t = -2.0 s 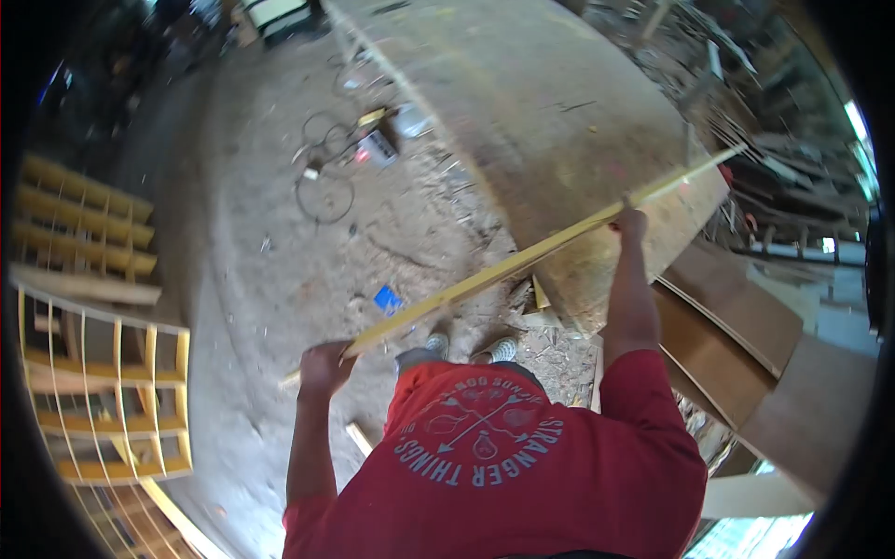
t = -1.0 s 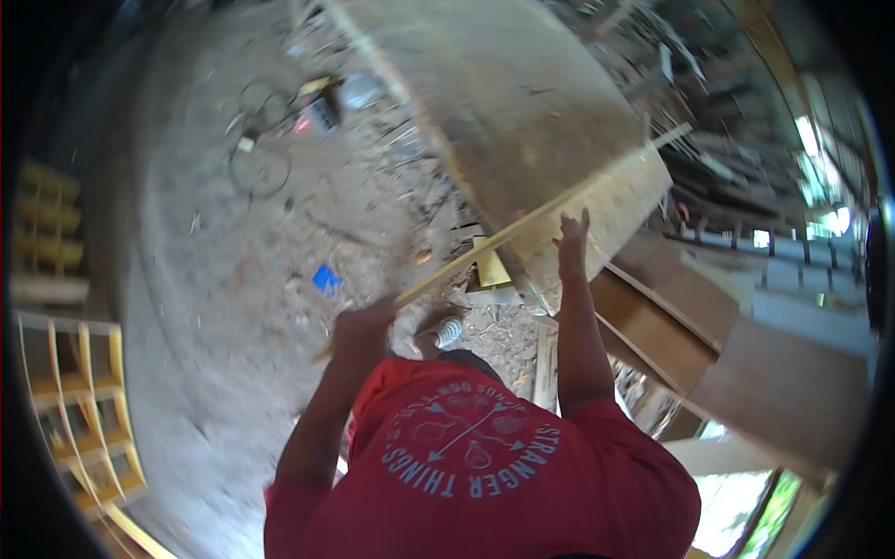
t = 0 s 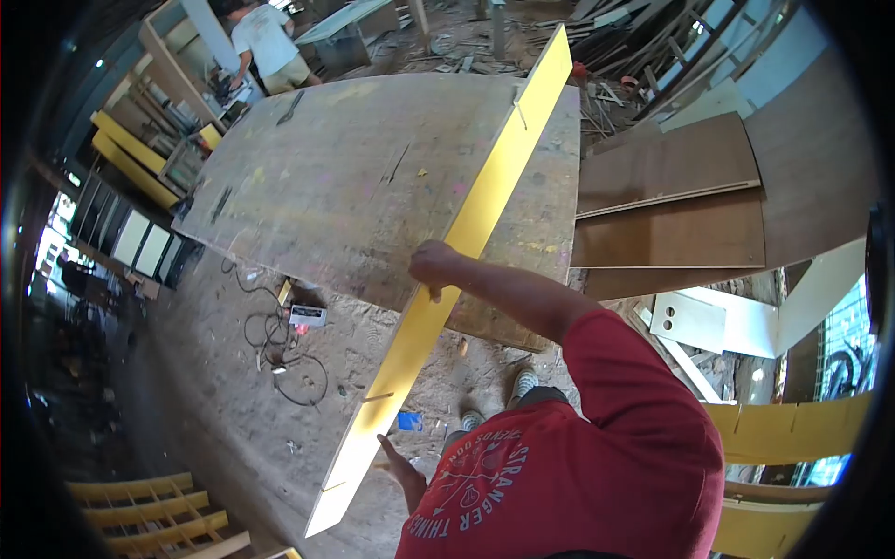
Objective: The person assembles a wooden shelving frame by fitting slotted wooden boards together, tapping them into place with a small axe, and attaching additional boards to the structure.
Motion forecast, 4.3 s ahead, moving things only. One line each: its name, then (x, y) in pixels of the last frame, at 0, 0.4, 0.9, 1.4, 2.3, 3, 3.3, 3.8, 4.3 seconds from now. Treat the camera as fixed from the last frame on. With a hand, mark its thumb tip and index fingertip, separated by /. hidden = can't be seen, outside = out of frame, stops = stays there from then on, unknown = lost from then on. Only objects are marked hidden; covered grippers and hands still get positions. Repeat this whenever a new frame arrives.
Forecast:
shorter yellow slotted board: (436, 296) (486, 260) (549, 326) (478, 300) (519, 179) (556, 230) (555, 219) (549, 251) (545, 267)
left hand: (379, 435)/(364, 451) (351, 372)/(375, 381) (385, 374)/(392, 368) (321, 323)/(328, 305) (518, 204)/(521, 201) (534, 392)/(565, 387) (549, 317)/(558, 327) (552, 212)/(566, 210) (496, 388)/(514, 361)
right hand: (441, 300)/(431, 281) (431, 313)/(429, 305) (696, 263)/(712, 271) (651, 342)/(650, 343) (590, 503)/(581, 497) (542, 511)/(537, 502) (534, 451)/(525, 453) (513, 427)/(526, 427) (525, 426)/(530, 430)

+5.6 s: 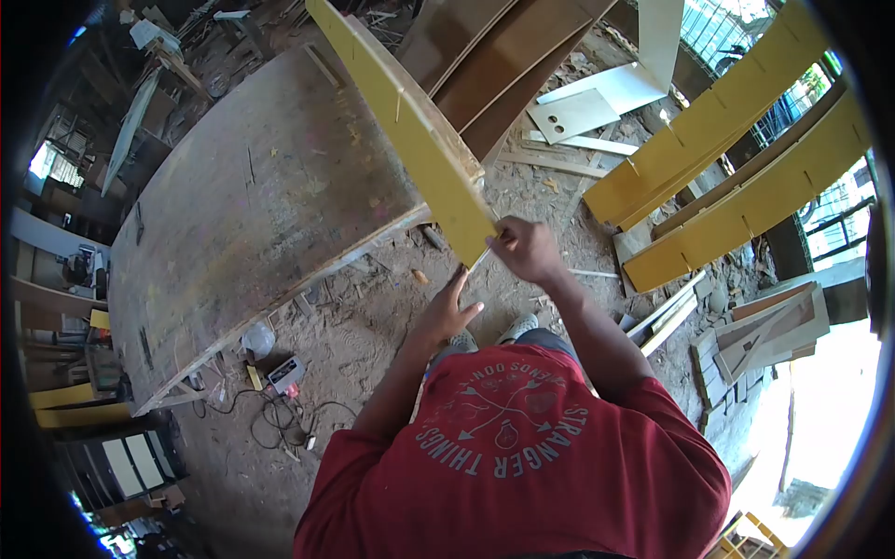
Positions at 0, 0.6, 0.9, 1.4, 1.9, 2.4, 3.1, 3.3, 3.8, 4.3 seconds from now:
shorter yellow slotted board: (396, 120) (403, 116) (412, 91) (432, 105) (434, 54) (450, 6) (474, 4) (475, 5) (433, 65) (421, 90)
longer yellow slotted board: (727, 106) (727, 106) (727, 106) (727, 106) (727, 106) (771, 68) (770, 73) (767, 67) (768, 49) (753, 57)
left hand: (477, 302)/(461, 265) (481, 213)/(448, 189) (480, 213)/(445, 187) (462, 216)/(442, 196) (507, 141)/(485, 120) (547, 99)/(528, 80) (550, 98)/(530, 83) (545, 102)/(525, 87) (487, 163)/(464, 148) (473, 206)/(451, 191)
right hand: (493, 243)/(499, 236) (482, 258)/(488, 246) (536, 248)/(533, 236) (669, 203)/(666, 203) (698, 138)/(698, 140) (768, 88)/(773, 95) (779, 79)/(783, 87) (772, 66)/(779, 69) (782, 57)/(776, 40) (779, 46)/(776, 27)

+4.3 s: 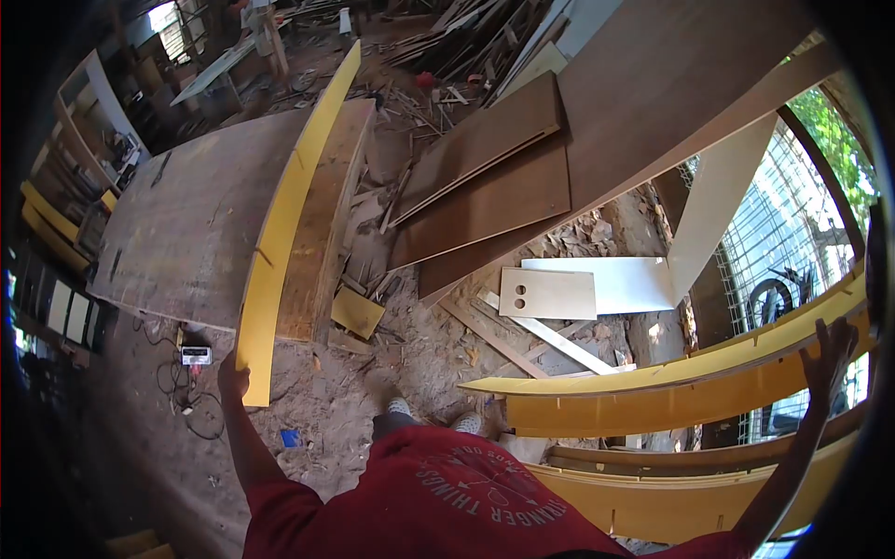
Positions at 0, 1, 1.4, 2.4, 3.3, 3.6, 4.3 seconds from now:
shorter yellow slotted board: (274, 252) (274, 254) (274, 251) (277, 253) (306, 281) (308, 292) (283, 189)
longer yellow slotted board: (762, 345) (714, 360) (686, 472) (552, 347) (184, 286) (187, 288) (143, 288)
left hand: (245, 370)/(240, 350) (240, 369)/(234, 349) (234, 367)/(230, 350) (234, 368)/(227, 350) (266, 372)/(251, 342) (259, 373)/(247, 344) (255, 370)/(244, 342)

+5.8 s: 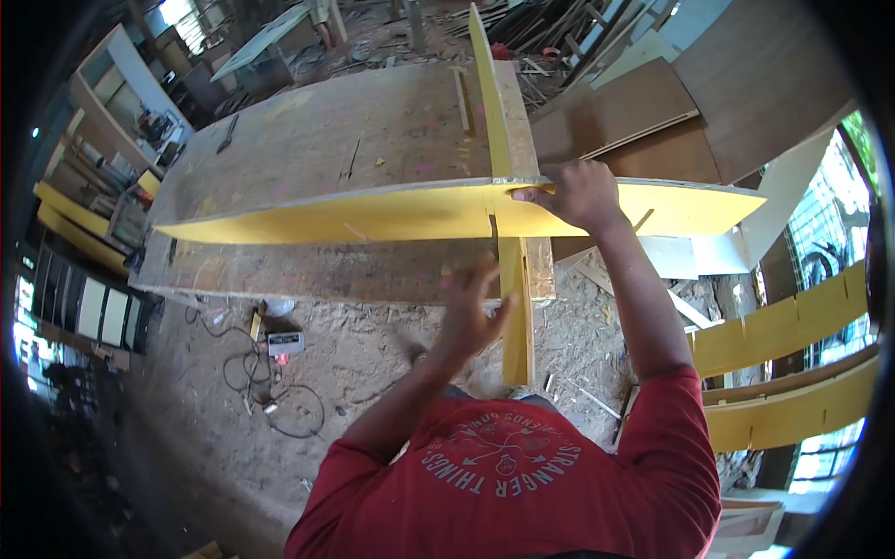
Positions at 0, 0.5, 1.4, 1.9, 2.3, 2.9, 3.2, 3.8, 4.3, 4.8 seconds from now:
shorter yellow slotted board: (503, 175) (503, 175) (497, 146) (497, 160) (504, 179) (506, 183) (489, 118) stops
longer yellow slotted board: (427, 212) (424, 218) (414, 193) (397, 208) (399, 224) (398, 225) (402, 224) (403, 232) (377, 234) (308, 223)
left hand: (511, 300)/(492, 262) (420, 207)/(399, 191) (332, 181)/(307, 172) (310, 193)/(292, 183) (329, 207)/(314, 197) (331, 208)/(323, 193) (333, 208)/(324, 196) (340, 208)/(329, 196) (343, 209)/(333, 201) (335, 210)/(328, 200)
right hand: (518, 199)/(553, 185) (528, 186)/(555, 153) (506, 296)/(521, 286) (498, 296)/(511, 284) (500, 295)/(515, 282) (499, 295)/(514, 283) (491, 181)/(524, 165) (522, 131)/(536, 153) (531, 143)/(537, 145) (473, 131)/(481, 131)

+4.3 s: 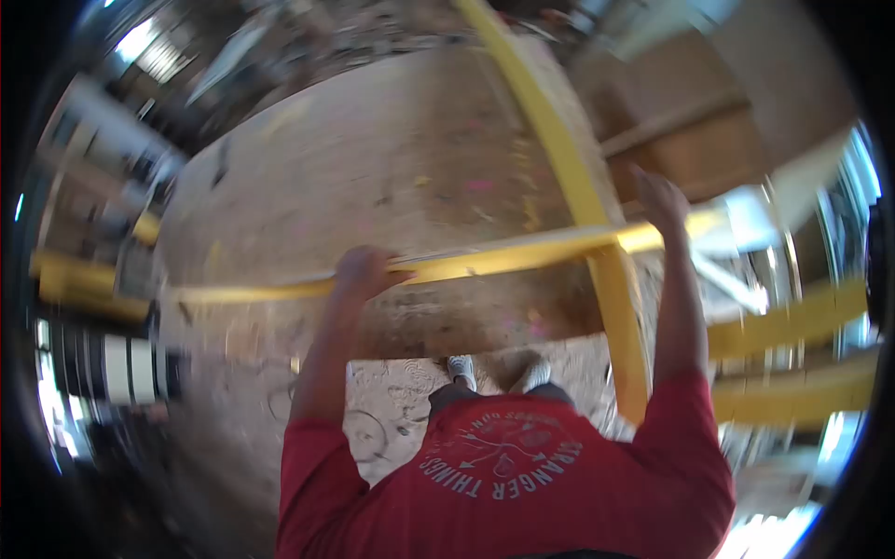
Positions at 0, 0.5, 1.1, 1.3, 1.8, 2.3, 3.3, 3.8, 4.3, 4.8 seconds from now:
longer yellow slotted board: (434, 268) (350, 269) (269, 288) (229, 299) (229, 299) (229, 299) (229, 299) (229, 299) (511, 246) (530, 255)
small dark axe: (221, 165) (221, 165) (221, 165) (221, 165) (221, 165) (222, 161) (203, 211) (383, 269) (665, 383) (668, 317)
left hand: (415, 278)/(393, 262) (404, 281)/(388, 263) (265, 286)/(263, 281) (213, 289)/(213, 288) (202, 208)/(201, 208) (227, 172)/(218, 163) (167, 217)/(183, 202) (295, 300)/(311, 255) (516, 271)/(517, 239) (516, 261)/(510, 245)
right hand: (637, 175)/(636, 171) (590, 177)/(594, 173) (375, 247)/(399, 244) (324, 249)/(340, 234) (251, 230)/(257, 209) (244, 240)/(251, 216) (224, 193)/(220, 165) (391, 313)/(421, 306) (634, 407)/(629, 414) (670, 326)/(662, 349)

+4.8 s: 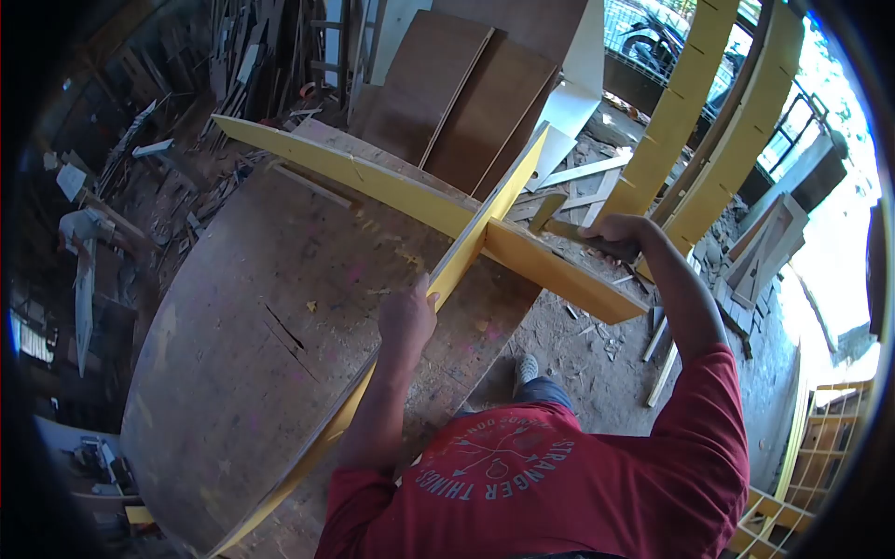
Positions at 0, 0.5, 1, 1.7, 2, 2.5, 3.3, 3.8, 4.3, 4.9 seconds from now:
longer yellow slotted board: (436, 289) (375, 369) (370, 377) (381, 368) (383, 371) (384, 372) (382, 368) (381, 372) (375, 371) (371, 369)
small dark axe: (573, 229) (540, 254) (512, 207) (509, 221) (530, 195) (509, 217) (499, 233) (503, 214) (511, 218) (561, 232)
right hand: (580, 233)/(591, 253) (571, 284)/(577, 280) (556, 249)/(557, 229) (549, 258)/(552, 241) (549, 244)/(550, 217) (544, 261)/(545, 242) (543, 255)/(540, 236) (540, 252)/(539, 231) (548, 256)/(549, 239) (579, 276)/(583, 274)

